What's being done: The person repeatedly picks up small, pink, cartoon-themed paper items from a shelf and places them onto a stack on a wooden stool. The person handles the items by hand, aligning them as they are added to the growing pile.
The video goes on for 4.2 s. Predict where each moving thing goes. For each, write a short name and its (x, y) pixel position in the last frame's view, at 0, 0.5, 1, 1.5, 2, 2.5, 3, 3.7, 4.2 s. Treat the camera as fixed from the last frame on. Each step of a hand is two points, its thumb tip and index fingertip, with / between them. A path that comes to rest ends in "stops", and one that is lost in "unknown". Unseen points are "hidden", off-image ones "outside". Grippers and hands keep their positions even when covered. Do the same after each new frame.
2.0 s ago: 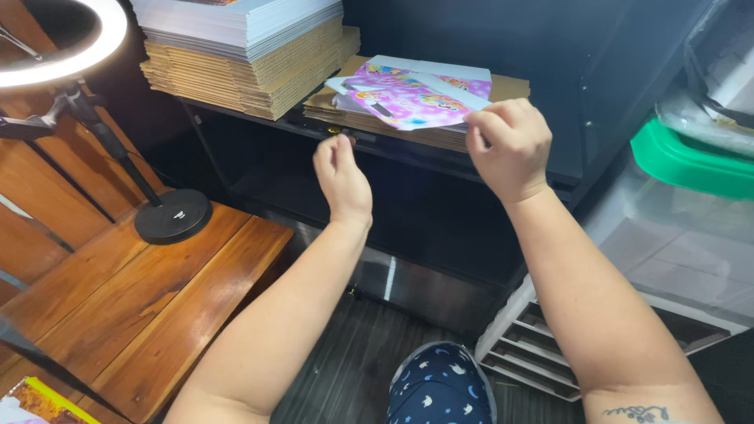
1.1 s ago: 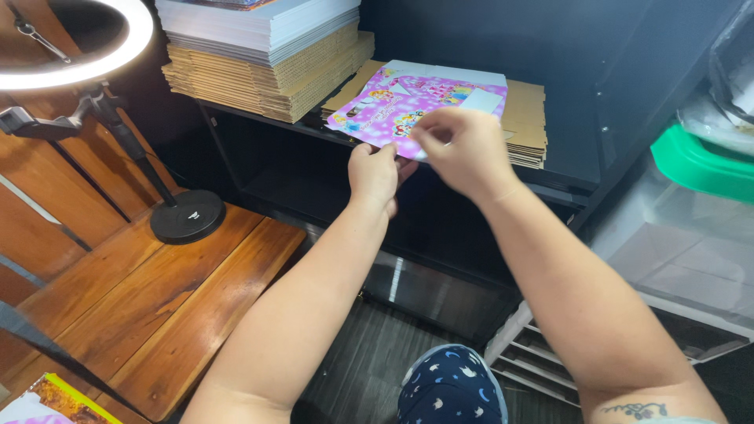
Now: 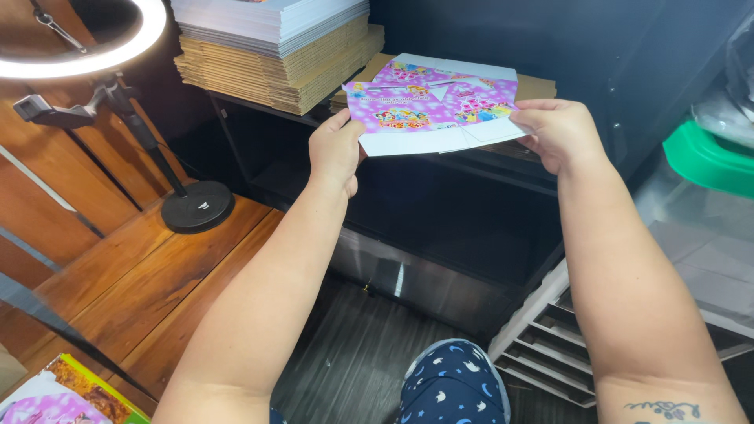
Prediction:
flat pink princess gift box: (434, 118) (373, 128) (206, 215) (55, 369) outside outside outside outside outside
left hand: (372, 119)/(354, 105) (283, 145)/(275, 124) (96, 266)/(79, 245) outside outside outside outside outside outside
right hand: (507, 118)/(515, 107) (461, 131)/(466, 122) (305, 207)/(307, 194) (163, 322)/(166, 305) (91, 404)/(92, 387) (110, 407)/(111, 390) (114, 407)/(116, 387) (118, 406)/(118, 387) (112, 411)/(114, 390)

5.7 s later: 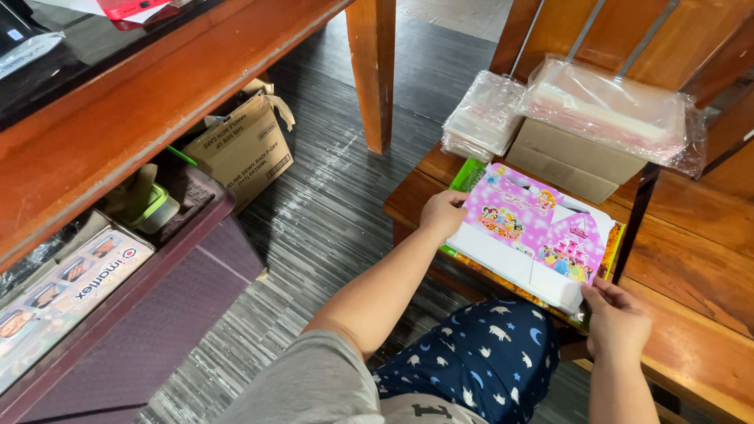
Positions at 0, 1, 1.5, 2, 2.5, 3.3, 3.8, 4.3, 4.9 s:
flat pink princess gift box: (534, 236) outside stops
left hand: (463, 208)/(469, 196) (524, 233)/(526, 215) outside outside unknown
right hand: (586, 285)/(594, 281) (648, 369)/(656, 366) outside unknown

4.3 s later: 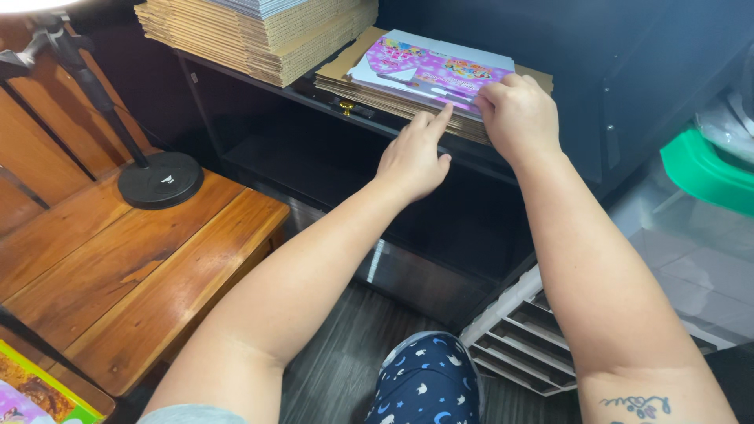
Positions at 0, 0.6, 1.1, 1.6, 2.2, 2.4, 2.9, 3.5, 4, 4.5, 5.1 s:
flat pink princess gift box: (434, 69) (437, 67) (442, 85) (438, 88) (431, 84) (422, 88) (395, 96) (403, 100) (414, 94) (418, 101) (318, 130)
left hand: (449, 155)/(450, 102) (443, 153)/(451, 101) (449, 176)/(446, 131) (456, 122)/(450, 112) (358, 67)/(381, 87) (339, 69)/(375, 100) (371, 108)/(366, 115) (355, 103)/(346, 107) (339, 90)/(322, 79) (341, 113)/(317, 87) (227, 165)/(200, 131)
right hand: (480, 96)/(486, 103) (512, 76)/(500, 73) (494, 111)/(483, 101) (498, 127)/(489, 106) (487, 115)/(478, 116) (459, 122)/(449, 124) (434, 110)/(437, 97) (480, 106)/(503, 101) (478, 117)/(504, 107) (497, 126)/(503, 116) (410, 154)/(419, 139)

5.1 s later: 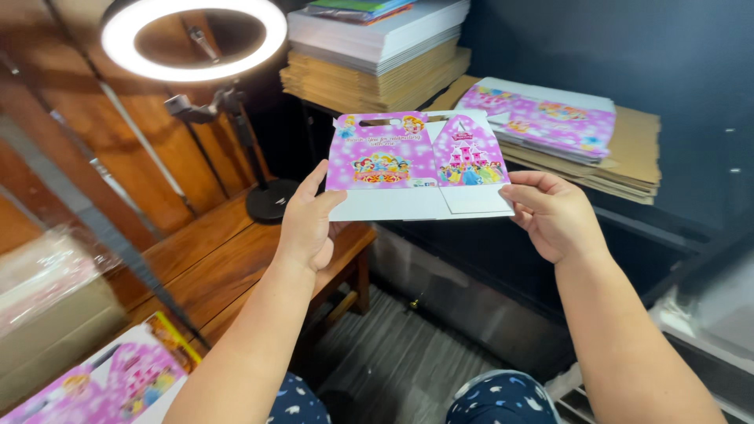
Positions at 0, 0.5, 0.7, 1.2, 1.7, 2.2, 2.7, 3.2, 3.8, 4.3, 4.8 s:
flat pink princess gift box: (418, 166) (263, 222) (194, 267) (84, 386) (95, 419) (94, 421) (94, 422) (93, 421) (96, 421) (94, 420) (122, 388)
left hand: (342, 192)/(322, 164) (206, 268)/(182, 247) (146, 322)/(112, 306) outside outside outside outside outside outside outside outside
right hand: (499, 189)/(508, 176) (355, 228)/(360, 215) (293, 262)/(299, 248) (194, 346)/(199, 330) (195, 374)/(199, 360) (194, 380)/(198, 363) (194, 379)/(199, 363) (197, 381)/(197, 358) (199, 382)/(190, 367) (200, 382)/(189, 367) (272, 331)/(266, 324)

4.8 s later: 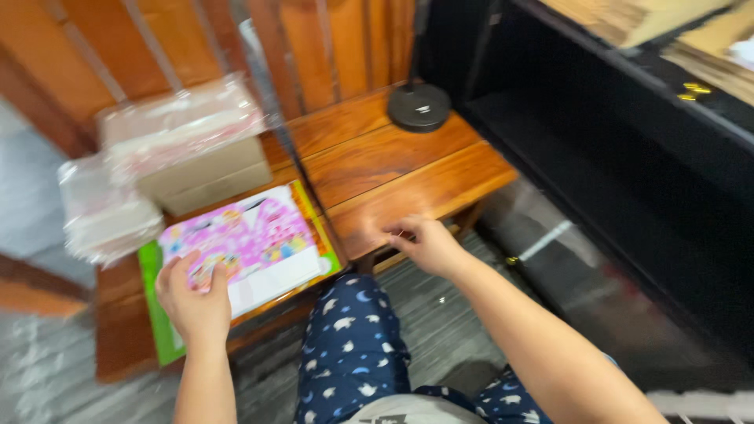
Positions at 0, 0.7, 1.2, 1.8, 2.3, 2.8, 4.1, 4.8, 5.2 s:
left hand: (219, 267)/(195, 253) (526, 185)/(530, 170) outside outside outside outside outside outside outside/(737, 88)
right hand: (390, 239)/(384, 230) outside outside outside outside outside outside outside outside

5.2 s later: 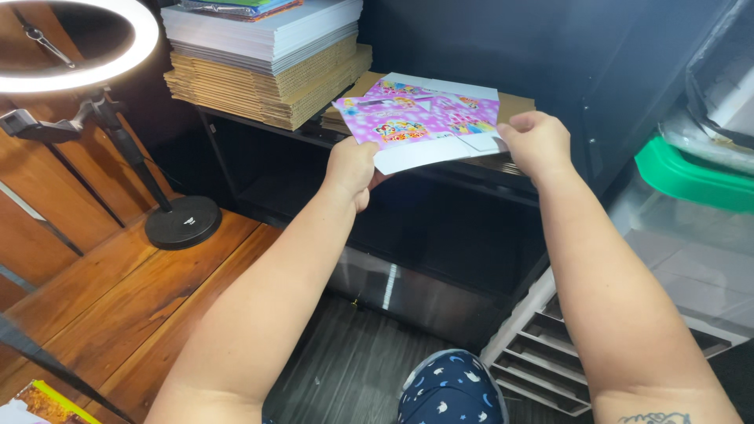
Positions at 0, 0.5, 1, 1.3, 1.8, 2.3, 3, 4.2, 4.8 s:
flat pink princess gift box: (421, 133) (432, 129) (416, 126) (346, 151) (165, 253) outside outside stops
left hand: (378, 143)/(370, 136) (370, 138)/(351, 126) (342, 149)/(332, 122) (264, 189)/(254, 156) (63, 336)/(24, 313) outside outside outside outside
right hand: (503, 127)/(514, 118) (499, 144)/(506, 135) (498, 147)/(498, 134) (439, 170)/(441, 152) (258, 251)/(262, 229) (99, 392)/(101, 367) outside/(88, 422) outside outside

